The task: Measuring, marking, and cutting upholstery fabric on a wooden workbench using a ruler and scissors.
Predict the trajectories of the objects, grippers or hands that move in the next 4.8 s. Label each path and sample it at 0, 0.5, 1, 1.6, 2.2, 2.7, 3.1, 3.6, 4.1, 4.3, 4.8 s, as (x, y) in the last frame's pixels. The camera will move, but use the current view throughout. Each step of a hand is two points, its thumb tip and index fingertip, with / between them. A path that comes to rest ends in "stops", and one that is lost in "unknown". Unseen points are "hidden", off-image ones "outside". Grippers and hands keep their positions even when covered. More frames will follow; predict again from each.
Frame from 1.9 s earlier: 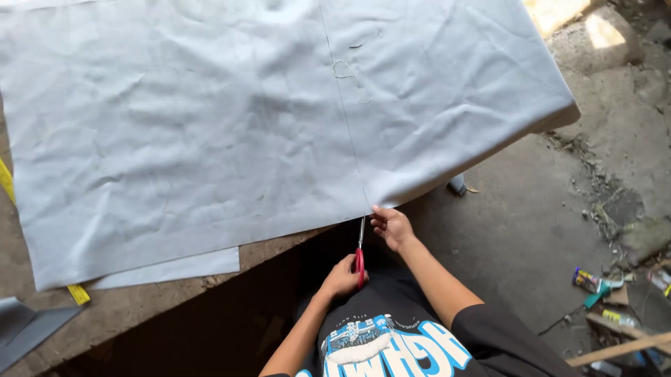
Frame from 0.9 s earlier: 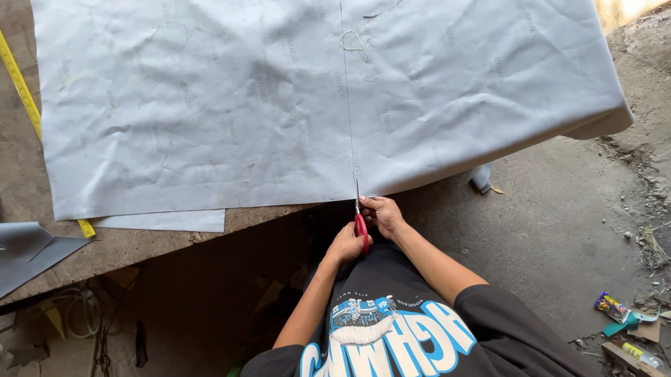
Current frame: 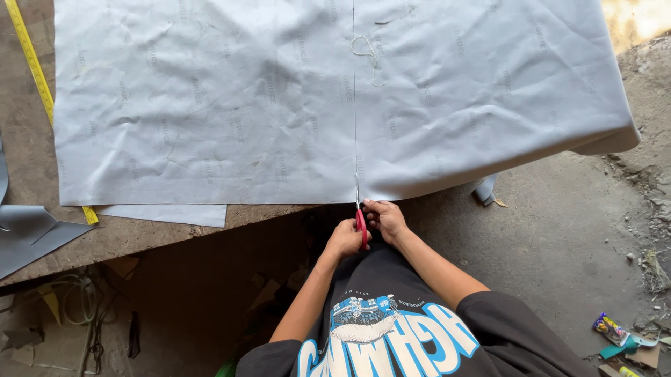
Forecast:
red-handled scissors: (360, 216) (358, 207) (357, 196) (356, 183) (356, 173) (357, 161) (356, 149) (357, 133) (357, 131) (354, 128) (356, 121)
grey upholstery fabric piece: (484, 89) (485, 84) (483, 81) (479, 71) (482, 70) (474, 72) (471, 71) (465, 73) (482, 35) (489, 49) (480, 33)
left hand: (370, 238)/(369, 236) (370, 230)/(368, 229) (369, 220)/(366, 221) (368, 202)/(365, 208) (362, 195)/(361, 199) (365, 181)/(364, 186) (362, 170)/(363, 173) (364, 155)/(366, 157) (366, 152)/(365, 153) (366, 149)/(364, 151) (365, 143)/(364, 141)
right hand: (363, 199)/(366, 205) (362, 200)/(366, 206) (362, 201)/(366, 208) (365, 201)/(368, 208) (365, 201)/(370, 208) (366, 201)/(370, 208) (367, 202)/(370, 210) (366, 206)/(370, 212) (363, 171)/(378, 180) (353, 161)/(369, 175) (349, 153)/(367, 168)

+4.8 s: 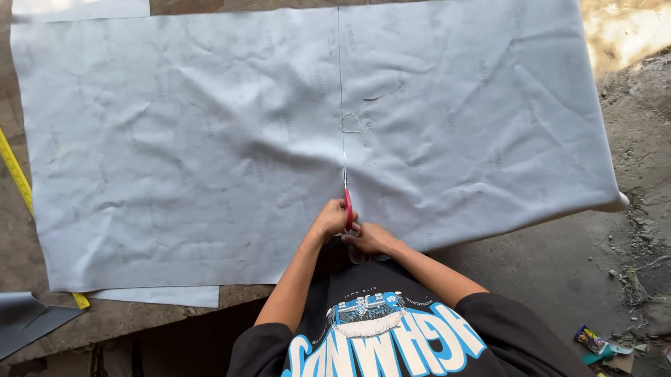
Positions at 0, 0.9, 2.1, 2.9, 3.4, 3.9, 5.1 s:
red-handled scissors: (347, 197) (348, 165) (346, 121) (346, 86) (346, 64) (344, 43) (280, 202)
left hand: (356, 221)/(355, 218) (356, 187)/(357, 187) (351, 144)/(352, 144) (348, 110)/(343, 108) (351, 84)/(350, 88) (346, 69)/(340, 67) (291, 211)/(283, 211)

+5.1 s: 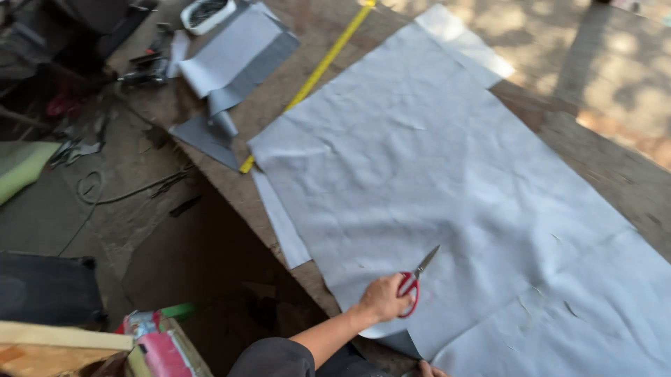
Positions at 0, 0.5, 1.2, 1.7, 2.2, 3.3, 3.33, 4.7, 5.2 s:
red-handled scissors: (414, 281) (344, 236) (341, 231) stops
dark pen: hidden hidden hidden (280, 206) (348, 158) (307, 179) (304, 181) outside outside
left hand: (413, 295)/(405, 285) (334, 237)/(333, 233) (260, 165)/(259, 164) (281, 227)/(283, 224) (360, 159)/(362, 158) (315, 182)/(316, 179) (315, 183)/(316, 180) outside outside

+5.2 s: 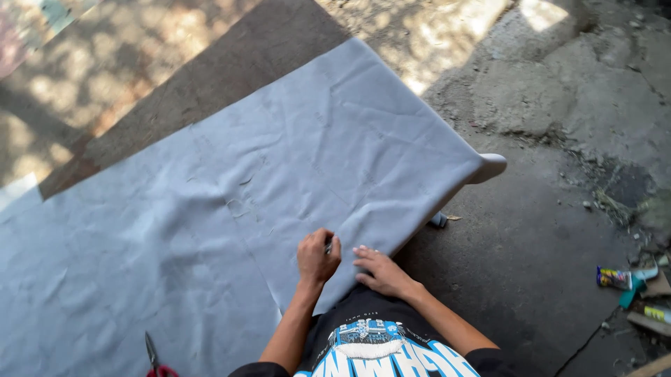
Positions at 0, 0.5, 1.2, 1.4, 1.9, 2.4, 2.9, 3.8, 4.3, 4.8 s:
red-handled scissors: (155, 362) (155, 362) (155, 362) (155, 362) outside outside outside outside stops
dark pen: (328, 246) (281, 302) (295, 315) (294, 319) outside outside outside outside outside outside
grey upholstery fabric piece: (346, 168) (330, 172) (330, 172) (332, 180) (333, 180) (43, 310) outside (66, 352) (30, 343) outside
left hand: (335, 238)/(332, 241) (290, 306)/(281, 310) (292, 326)/(301, 318) (286, 333)/(297, 320) outside outside outside outside outside outside
right hand: (356, 277)/(352, 264) (419, 221)/(426, 224) (417, 225)/(403, 222) (424, 234)/(413, 224) (428, 162)/(430, 146) outside outside (237, 376)/(281, 359) (217, 274)/(236, 279) (192, 210)/(203, 208)

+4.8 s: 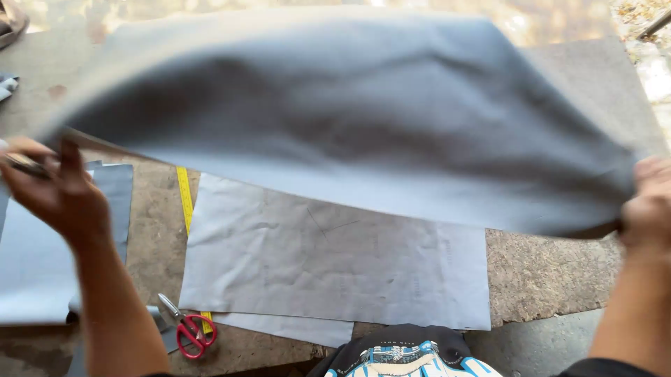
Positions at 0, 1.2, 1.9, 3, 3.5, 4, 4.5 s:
dark pen: (26, 164) (164, 274) (165, 292) (185, 295) (210, 307) (482, 276) (531, 308)
grey upholstery fabric piece: (346, 120) (341, 192) (336, 203) (357, 214) (375, 222) (428, 214) (458, 219)
grey upholstery fabric piece: (335, 262) (335, 262) hidden hidden hidden (614, 321) hidden
left hand: (62, 137)/(49, 163) (179, 279)/(176, 282) (175, 299)/(173, 300) (193, 304)/(183, 302) (223, 302)/(223, 305) (484, 285)/(485, 278) (539, 317)/(530, 310)
right hand: (649, 164)/(639, 168) (493, 260)/(496, 273) (483, 282)/(488, 288) (497, 301)/(499, 303) (508, 300)/(502, 305) (514, 294)/(510, 287) (534, 288)/(511, 295)

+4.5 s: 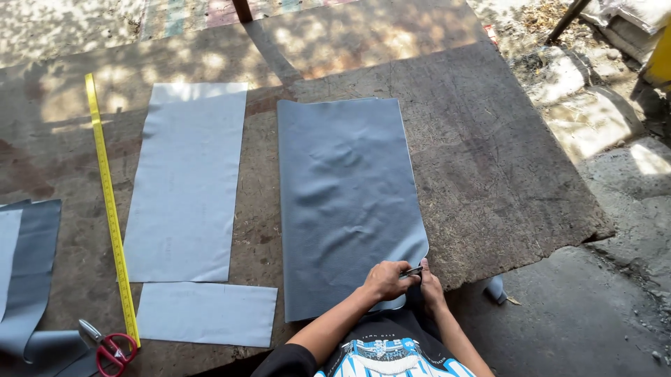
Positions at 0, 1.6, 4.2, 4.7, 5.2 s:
dark pen: (410, 271) (267, 293) hidden (267, 305) (285, 253)
grey upholstery fabric piece: (348, 204) (340, 199) (336, 204) (339, 202) (349, 166)
left hand: (415, 277)/(411, 274) (273, 292)/(274, 297) unknown
right hand: (424, 258)/(415, 270) (401, 227)/(407, 222) (412, 289)/(418, 288) (412, 281)/(409, 284) (422, 235)/(426, 235)

